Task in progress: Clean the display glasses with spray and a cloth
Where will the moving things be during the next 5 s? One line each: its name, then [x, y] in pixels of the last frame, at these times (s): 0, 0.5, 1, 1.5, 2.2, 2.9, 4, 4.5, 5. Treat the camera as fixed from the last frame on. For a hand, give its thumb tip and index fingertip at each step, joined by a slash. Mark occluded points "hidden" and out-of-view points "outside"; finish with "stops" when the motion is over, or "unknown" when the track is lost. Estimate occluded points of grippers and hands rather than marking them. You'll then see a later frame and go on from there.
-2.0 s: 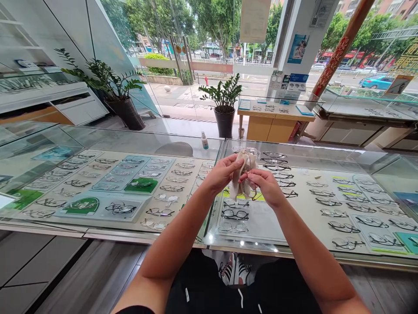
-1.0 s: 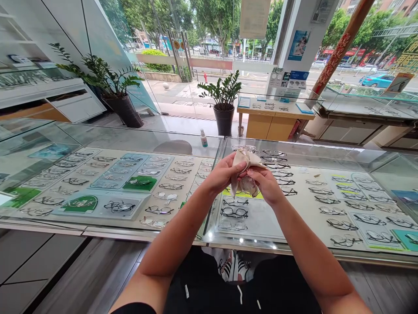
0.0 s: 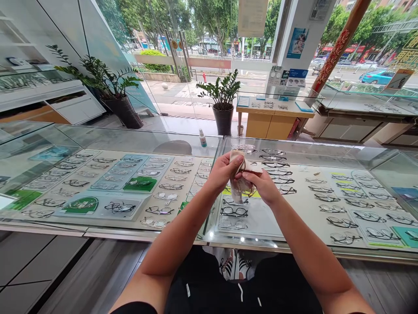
left hand: [244, 157]/[241, 164] [248, 166]/[246, 161] [243, 155]/[241, 162] [248, 164]/[247, 157] [244, 158]/[243, 156] [248, 162]/[244, 158] [250, 164]/[249, 160] [242, 155]/[244, 163] [246, 159]/[245, 162]
right hand: [241, 174]/[237, 177] [247, 169]/[242, 174] [242, 173]/[239, 175] [248, 169]/[244, 172] [248, 168]/[245, 167] [245, 170]/[244, 170] [247, 169]/[245, 169] [243, 173]/[243, 171] [243, 173]/[244, 173]

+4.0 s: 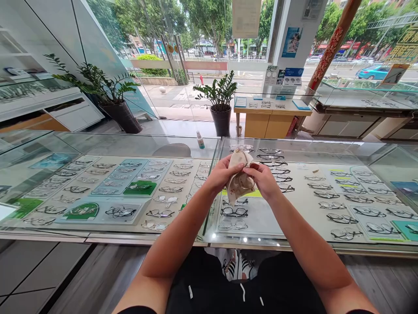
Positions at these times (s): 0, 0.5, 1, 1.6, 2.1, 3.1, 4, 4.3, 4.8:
left hand: [245, 164]/[245, 159] [237, 155]/[240, 163] [242, 159]/[241, 162] [244, 161]/[242, 162] [237, 166]/[242, 160] [239, 169]/[238, 164] [235, 169]/[241, 159] [243, 170]/[243, 160] [237, 159]/[238, 163]

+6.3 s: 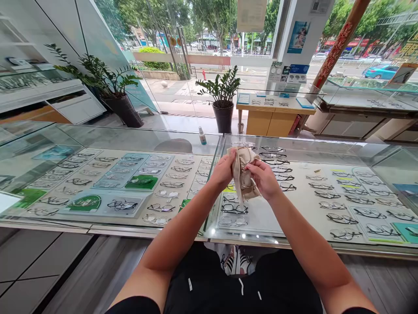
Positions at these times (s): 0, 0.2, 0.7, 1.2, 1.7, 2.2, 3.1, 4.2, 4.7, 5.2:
beige cleaning cloth: [244, 173] [244, 169] [248, 174] [252, 177] [244, 173] [256, 174] [252, 175] [247, 171] [247, 169] [246, 176]
thin metal-rimmed glasses: [246, 167] [249, 164] [261, 164] [261, 166] [253, 164] [266, 154] [262, 159] [255, 161] [255, 162] [252, 160]
left hand: [236, 147]/[243, 154] [234, 147]/[242, 149] [243, 154]/[252, 161] [248, 163]/[259, 173] [237, 149]/[253, 153] [254, 168]/[260, 164] [252, 164]/[256, 169] [257, 168]/[258, 165] [255, 168]/[257, 164] [250, 159]/[253, 163]
right hand: [247, 165]/[246, 167] [253, 160]/[252, 165] [267, 154]/[267, 157] [260, 158]/[261, 162] [257, 158]/[258, 162] [270, 150]/[270, 153] [262, 153]/[264, 158] [255, 158]/[257, 162] [257, 156]/[257, 160] [253, 159]/[254, 160]

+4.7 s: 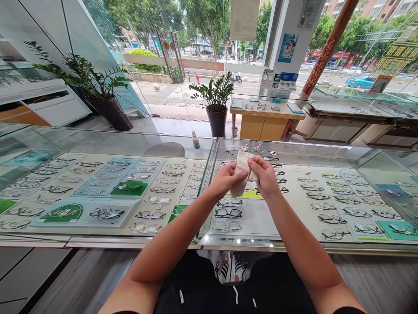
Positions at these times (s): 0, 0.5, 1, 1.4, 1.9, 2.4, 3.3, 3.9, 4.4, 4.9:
left hand: [249, 172]/[250, 168] [243, 163]/[247, 166] [245, 165]/[247, 164] [243, 165]/[247, 167] [248, 169]/[249, 163] [240, 162]/[244, 169] [246, 166]/[247, 166] [247, 169]/[251, 168] [245, 164]/[247, 167] [249, 173]/[250, 169]

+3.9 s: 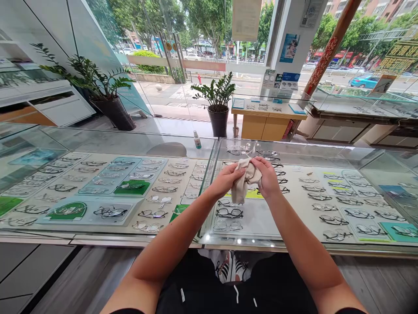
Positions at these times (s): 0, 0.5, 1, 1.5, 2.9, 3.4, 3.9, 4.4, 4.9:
beige cleaning cloth: [244, 178] [242, 179] [241, 175] [243, 177] [241, 174] [236, 170] stops
thin metal-rimmed glasses: [250, 166] [248, 165] [249, 164] [248, 164] [247, 161] [238, 170] stops
left hand: [248, 169]/[252, 168] [246, 164]/[248, 167] [250, 173]/[251, 169] [247, 168]/[249, 171] [237, 157]/[244, 162] [231, 152]/[241, 155] [241, 163]/[241, 158] [236, 157]/[240, 157] [239, 162]/[240, 163]
right hand: [253, 160]/[253, 162] [247, 163]/[248, 165] [250, 160]/[251, 164] [251, 160]/[251, 164] [251, 160]/[251, 162] [240, 170]/[241, 172] [235, 175]/[234, 170] [235, 173]/[237, 172] [235, 174]/[235, 165]

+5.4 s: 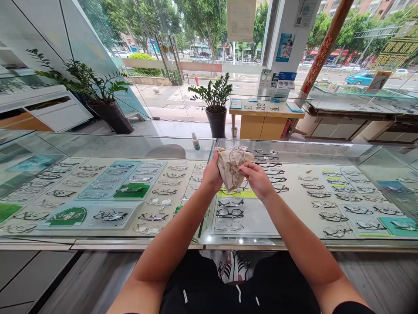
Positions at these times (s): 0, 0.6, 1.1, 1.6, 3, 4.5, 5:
beige cleaning cloth: [232, 167] [214, 164] hidden hidden hidden hidden hidden
thin metal-rimmed glasses: [238, 166] [244, 167] [248, 166] [250, 165] [245, 163] [236, 156] [238, 158]
left hand: [217, 147]/[227, 151] [217, 154]/[212, 159] unknown
right hand: [240, 167]/[240, 169] [248, 161]/[249, 164] [251, 159]/[251, 163] [250, 160]/[249, 164] [248, 169]/[250, 172] [260, 160]/[254, 157] [246, 167]/[253, 150]

